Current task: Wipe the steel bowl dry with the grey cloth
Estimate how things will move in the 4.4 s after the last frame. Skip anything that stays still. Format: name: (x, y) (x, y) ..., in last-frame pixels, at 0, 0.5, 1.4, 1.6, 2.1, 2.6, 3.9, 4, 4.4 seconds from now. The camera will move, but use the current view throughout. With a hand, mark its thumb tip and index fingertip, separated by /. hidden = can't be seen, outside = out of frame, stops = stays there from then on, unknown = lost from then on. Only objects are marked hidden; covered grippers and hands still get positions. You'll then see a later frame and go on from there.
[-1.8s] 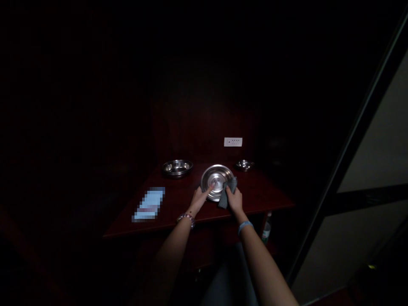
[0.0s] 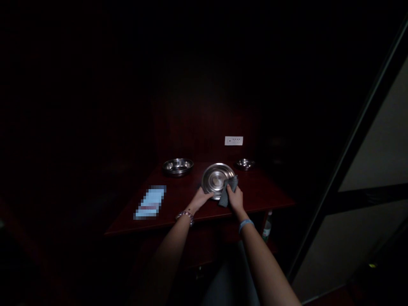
left hand: (216, 192)/(214, 184) (215, 192)/(213, 183) (215, 191)/(213, 183) (215, 191)/(213, 183) (214, 191)/(213, 185) (212, 188)/(211, 188) (212, 188)/(211, 187) (212, 188)/(211, 186) (219, 192)/(208, 178)

